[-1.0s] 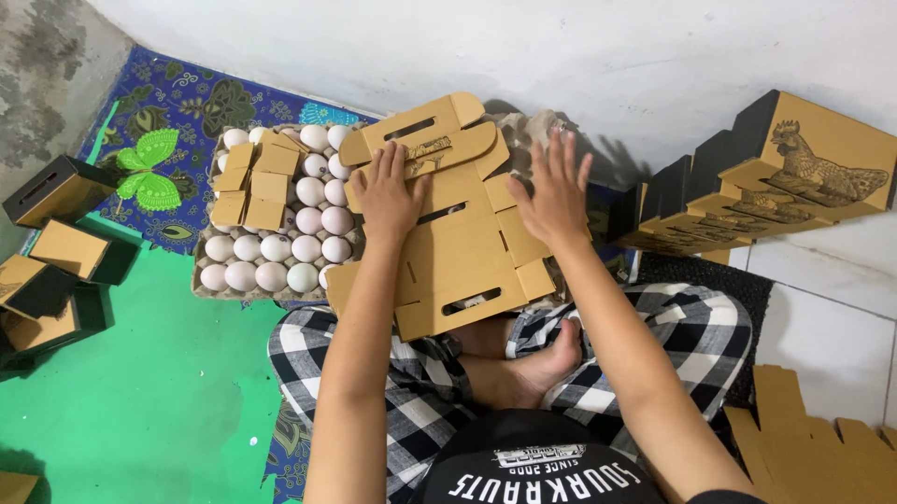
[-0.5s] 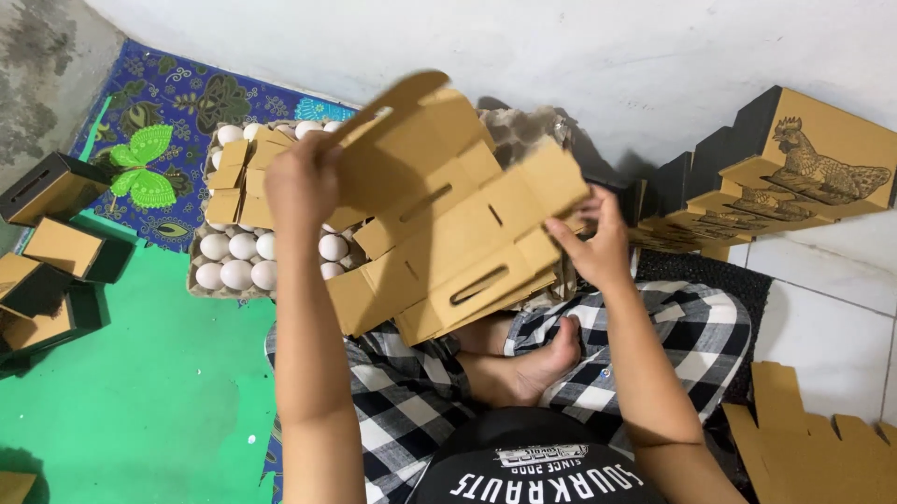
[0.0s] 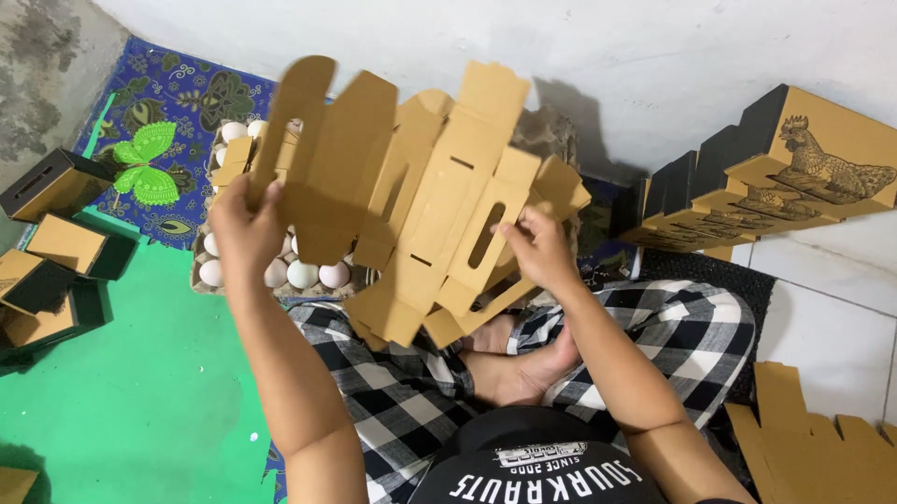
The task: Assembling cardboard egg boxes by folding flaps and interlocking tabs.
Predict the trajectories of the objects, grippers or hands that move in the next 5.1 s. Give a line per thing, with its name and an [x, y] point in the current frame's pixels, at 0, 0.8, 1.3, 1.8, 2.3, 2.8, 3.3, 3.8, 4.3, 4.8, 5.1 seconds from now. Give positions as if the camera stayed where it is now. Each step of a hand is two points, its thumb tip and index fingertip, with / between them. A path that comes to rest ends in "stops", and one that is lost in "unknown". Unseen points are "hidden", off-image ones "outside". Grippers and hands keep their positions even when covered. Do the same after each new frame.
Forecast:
flat brown cardboard box blank: [406, 203] [392, 205] [401, 212] stops
flat brown cardboard box blank: [498, 287] [520, 267] stops
left hand: [272, 189]/[267, 185] [256, 253]/[237, 229] [477, 273]/[450, 189] [484, 221]/[464, 189] [488, 215]/[461, 194] [494, 223]/[462, 195] [498, 232]/[464, 201] [489, 218]/[466, 198] [497, 229]/[464, 196] [504, 234]/[464, 194] [507, 234]/[463, 192]
right hand: [499, 226]/[499, 227] [486, 152]/[490, 144] [528, 248]/[508, 187] [498, 215]/[507, 193] [483, 227]/[504, 198] [498, 227]/[506, 190] [490, 230]/[512, 189] [499, 226]/[512, 185] [530, 212]/[513, 189] [471, 122]/[475, 100] [467, 127]/[478, 125]

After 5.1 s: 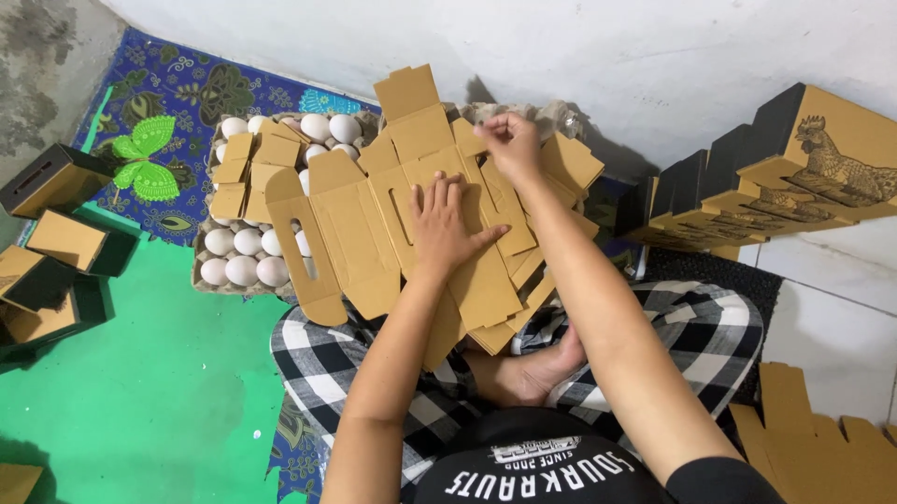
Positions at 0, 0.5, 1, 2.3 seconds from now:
left hand: [513, 235]/[468, 191] [512, 216]/[466, 149] [511, 215]/[467, 152] [468, 195]/[451, 156]
right hand: [473, 126]/[484, 124] [468, 139]/[483, 133] [465, 131]/[480, 131] [514, 284]/[493, 251]

